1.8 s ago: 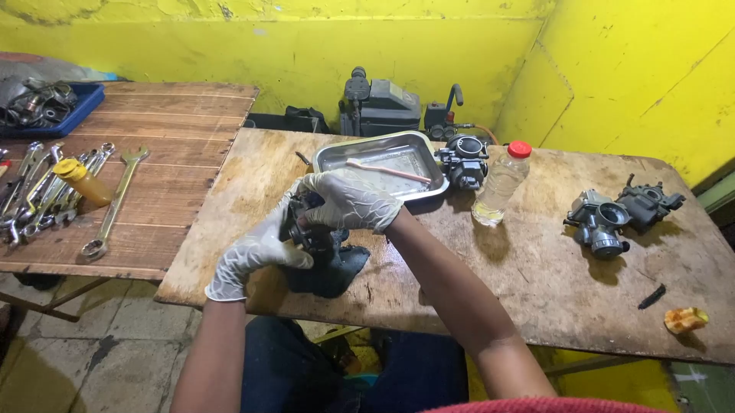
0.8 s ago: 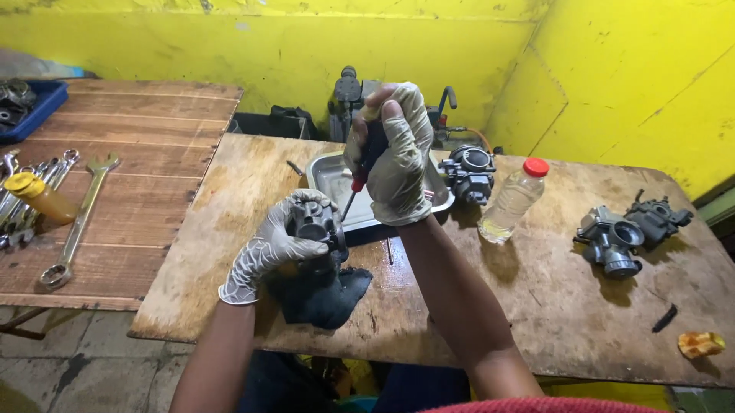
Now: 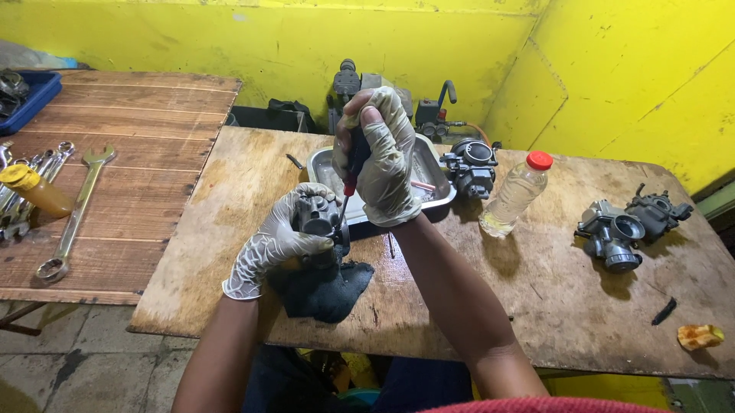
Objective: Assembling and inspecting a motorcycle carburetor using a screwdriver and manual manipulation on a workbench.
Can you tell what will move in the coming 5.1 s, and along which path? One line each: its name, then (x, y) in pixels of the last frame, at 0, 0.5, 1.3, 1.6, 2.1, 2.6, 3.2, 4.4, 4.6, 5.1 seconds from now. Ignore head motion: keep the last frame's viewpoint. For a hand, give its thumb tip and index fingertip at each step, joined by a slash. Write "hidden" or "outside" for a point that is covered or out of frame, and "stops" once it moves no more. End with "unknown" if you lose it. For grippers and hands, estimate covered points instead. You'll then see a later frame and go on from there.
blue and red screwdriver: (353, 174) (342, 167) (345, 170) (347, 172) (347, 172) (348, 173) (346, 172) (349, 177) (344, 187) (346, 202)
right hand: (372, 109)/(349, 109) (337, 113)/(334, 83) (332, 142)/(334, 90) (323, 146)/(338, 85) (328, 145)/(333, 96) (338, 140)/(336, 91) (334, 145)/(336, 91) (328, 153)/(336, 105) (325, 127)/(314, 124) (334, 121)/(343, 150)

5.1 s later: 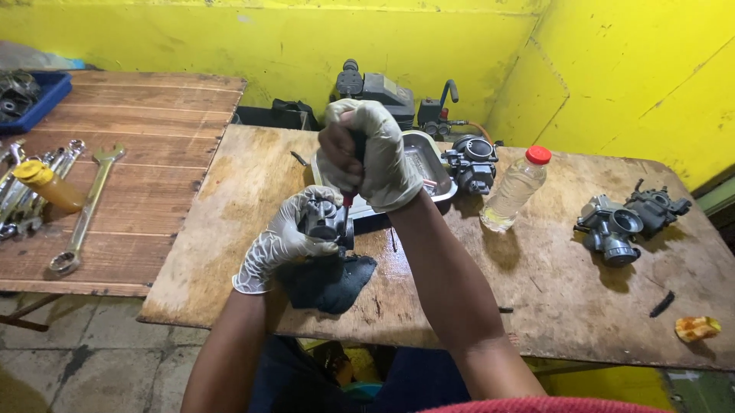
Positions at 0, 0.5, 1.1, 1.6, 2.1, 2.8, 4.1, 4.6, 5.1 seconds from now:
grey carburetor with black top: (326, 223) (333, 221) (334, 224) (344, 236) (344, 235) (342, 232) (358, 238) (386, 259) (408, 264)
blue and red screwdriver: (350, 193) (361, 200) (376, 207) (353, 190) (348, 194) (341, 175) (397, 213) (456, 259) (468, 268)
left hand: (341, 247)/(337, 196) (353, 247)/(350, 198) (346, 254)/(333, 177) (352, 255)/(340, 176) (348, 262)/(343, 178) (346, 263)/(341, 181) (368, 270)/(380, 210) (382, 286)/(413, 237) (407, 296)/(411, 252)
right hand: (339, 114)/(347, 143) (358, 125)/(368, 154) (401, 149)/(398, 175) (403, 137)/(395, 163) (391, 142)/(386, 167) (362, 118)/(338, 123) (412, 222)/(410, 200) (463, 274)/(474, 256) (483, 279)/(482, 265)

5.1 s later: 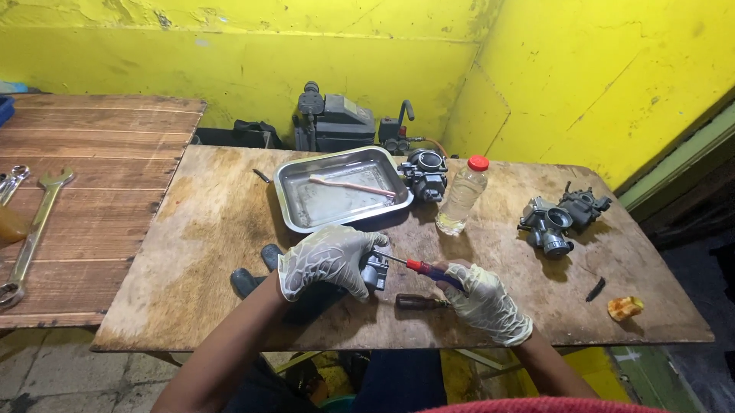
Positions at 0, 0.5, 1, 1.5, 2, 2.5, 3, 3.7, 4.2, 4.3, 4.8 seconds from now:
blue and red screwdriver: (425, 270) (432, 262) (432, 260) (437, 265) (441, 300) (425, 298) (421, 292) (420, 288) (419, 291) (416, 293) (417, 302)
left hand: (370, 300)/(372, 259) (391, 296)/(376, 251) (379, 296)/(387, 252) (378, 294)/(383, 261) (388, 278)/(386, 257) (382, 274)/(381, 253) (383, 275)/(381, 253) (381, 271)/(380, 250) (379, 274)/(379, 250) (384, 276)/(383, 253) (396, 275)/(380, 258)
right hand: (439, 278)/(437, 265) (432, 277)/(431, 261) (425, 274)/(424, 272) (421, 274)/(425, 272) (438, 310)/(440, 309) (428, 311)/(430, 301) (420, 305)/(422, 289) (421, 299)/(419, 283) (419, 303)/(420, 284) (417, 306)/(420, 289) (415, 312)/(416, 294)

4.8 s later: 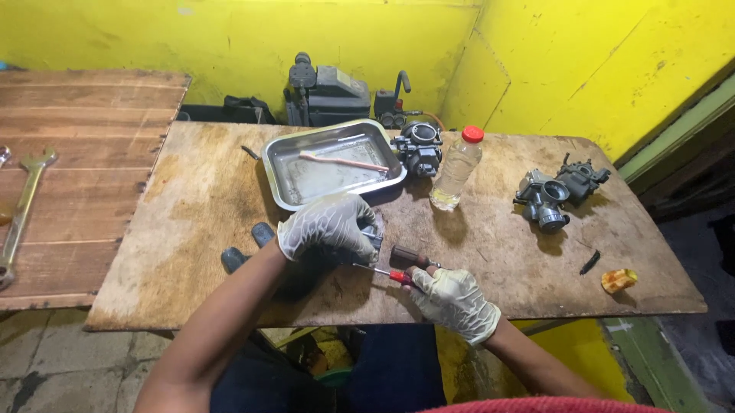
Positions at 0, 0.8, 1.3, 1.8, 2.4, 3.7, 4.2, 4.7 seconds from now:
grey carburetor with black top: (361, 243) (340, 222) (339, 219) (338, 218) (334, 233) (419, 201) (429, 207) (426, 206)
blue and red screwdriver: (402, 278) (433, 245) (399, 227) (384, 229) (395, 230) stops
left hand: (385, 251)/(370, 234) (350, 237)/(354, 214) (350, 237)/(355, 213) (353, 227)/(357, 205) (336, 199)/(344, 181) (286, 177)/(311, 159) stops
right hand: (406, 287)/(407, 270) (431, 256)/(437, 245) (406, 236)/(408, 224) (367, 249)/(376, 226) (333, 257)/(332, 201) (415, 222)/(439, 181) (432, 230)/(446, 192) (429, 231)/(452, 193)

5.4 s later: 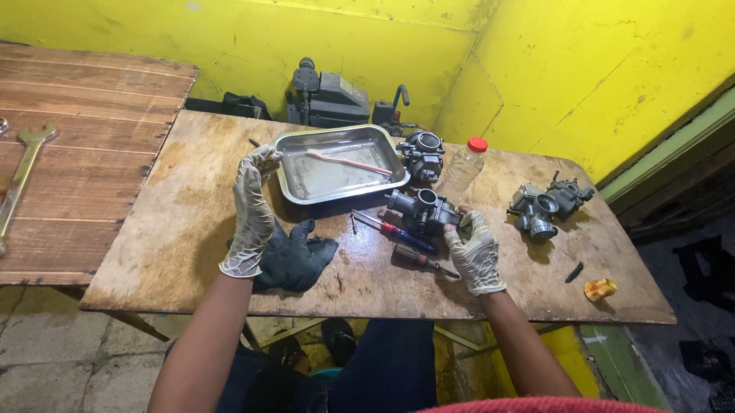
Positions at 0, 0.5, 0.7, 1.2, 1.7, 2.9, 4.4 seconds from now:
pink toothbrush: (349, 163) (349, 163) (349, 163) (335, 163) (333, 185) (330, 167) (348, 172)
left hand: (248, 164)/(269, 145) (252, 164)/(262, 147) (267, 167)/(268, 150) (283, 175)/(273, 152) (285, 178)/(272, 154) (290, 183)/(274, 158) (293, 189)/(280, 167)
right hand: (446, 224)/(459, 207) (426, 203)/(428, 190) (370, 180)/(372, 169) (355, 167)/(361, 167) (354, 178)/(354, 184) (345, 181)/(346, 170) (416, 172)/(415, 155)

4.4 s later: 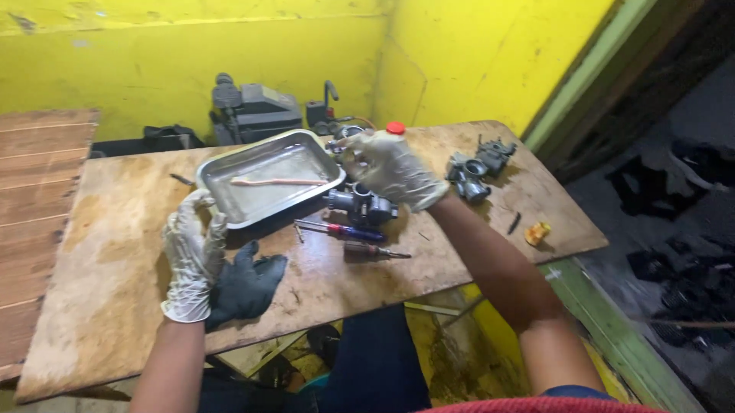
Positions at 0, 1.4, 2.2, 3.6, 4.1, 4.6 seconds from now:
silver carburetor with round cap: (467, 178) (476, 166) (285, 192) (206, 191) (211, 189) (200, 182)
left hand: (224, 213)/(206, 194) (228, 218)/(209, 194) (203, 209)/(184, 178) (204, 163)/(187, 159) (217, 170)/(187, 160) (215, 173)/(175, 158)
right hand: (342, 167)/(337, 151) (478, 175)/(486, 174) (285, 207)/(285, 173) (330, 117)/(329, 108) (246, 215)/(256, 195) (229, 213)/(240, 203)

